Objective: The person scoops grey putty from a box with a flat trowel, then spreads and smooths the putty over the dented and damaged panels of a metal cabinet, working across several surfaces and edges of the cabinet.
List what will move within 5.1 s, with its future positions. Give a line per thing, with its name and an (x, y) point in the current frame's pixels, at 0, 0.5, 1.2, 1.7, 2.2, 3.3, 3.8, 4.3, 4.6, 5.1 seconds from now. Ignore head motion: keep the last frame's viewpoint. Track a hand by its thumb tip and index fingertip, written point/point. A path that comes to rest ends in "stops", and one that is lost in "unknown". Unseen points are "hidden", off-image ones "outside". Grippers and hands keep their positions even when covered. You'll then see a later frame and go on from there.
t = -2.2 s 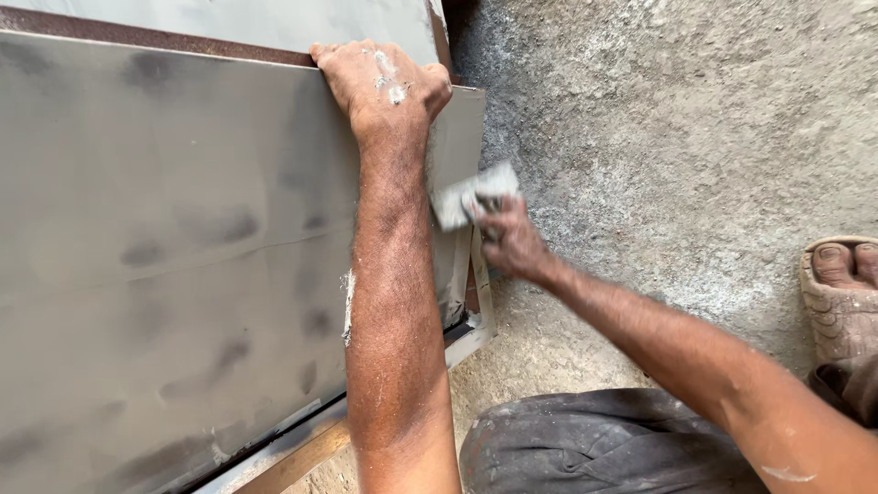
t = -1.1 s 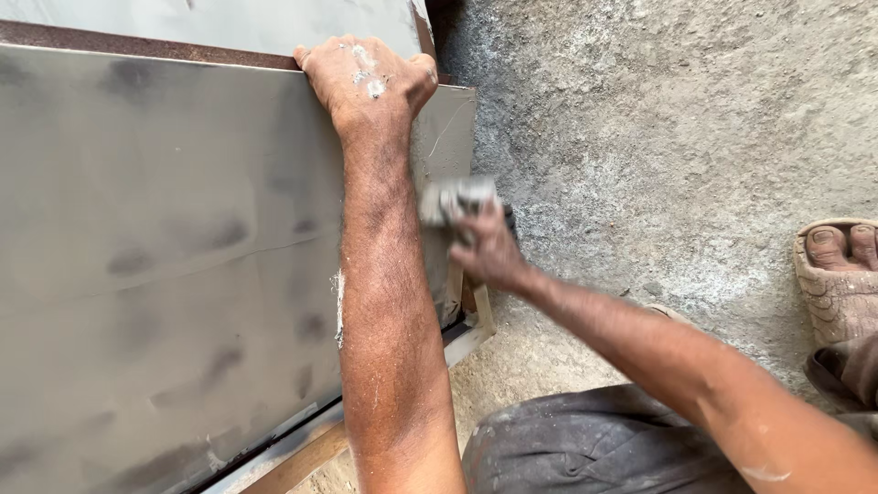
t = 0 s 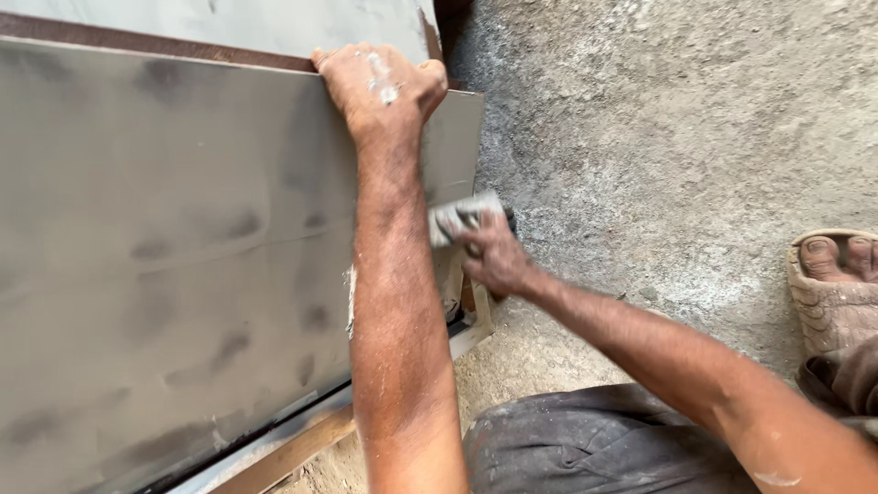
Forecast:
flat metal putty trowel: (464, 220) (505, 231) (562, 70) (580, 186) (545, 119) (438, 181) (417, 213) (413, 226) (418, 216) (415, 218)
grey metal cabinet door: (213, 244) (214, 243) (196, 286) (361, 342) stops
left hand: (411, 65)/(384, 95) (441, 59)/(404, 79) (468, 31)/(430, 53) unknown
right hand: (461, 256)/(438, 238) (527, 240)/(494, 234) (545, 111)/(550, 115) (564, 202)/(535, 175) (582, 124)/(537, 94) (519, 166)/(489, 205) (473, 173)/(448, 211) (468, 206)/(446, 233) (474, 209)/(448, 228) (467, 189)/(442, 215)

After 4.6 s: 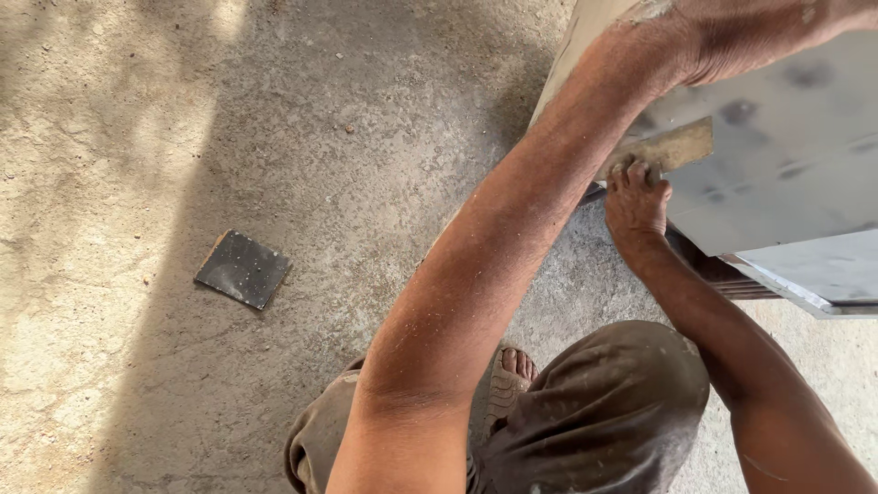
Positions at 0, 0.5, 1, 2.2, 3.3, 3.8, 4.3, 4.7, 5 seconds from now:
flat metal putty trowel: (656, 151) (648, 142) (680, 181) (672, 160) (690, 218) (785, 317) (729, 264) (851, 203) outside
left hand: (840, 34)/(861, 3) (822, 35)/(842, 4) (730, 29)/(736, 6) (726, 13)/outside (631, 13)/outside unknown
right hand: (615, 194)/(618, 162) (626, 197)/(626, 163) (644, 227)/(645, 190) (638, 220)/(630, 174) (668, 270)/(660, 229) (726, 308)/(750, 294) (757, 295)/(735, 241) (873, 249)/outside outside

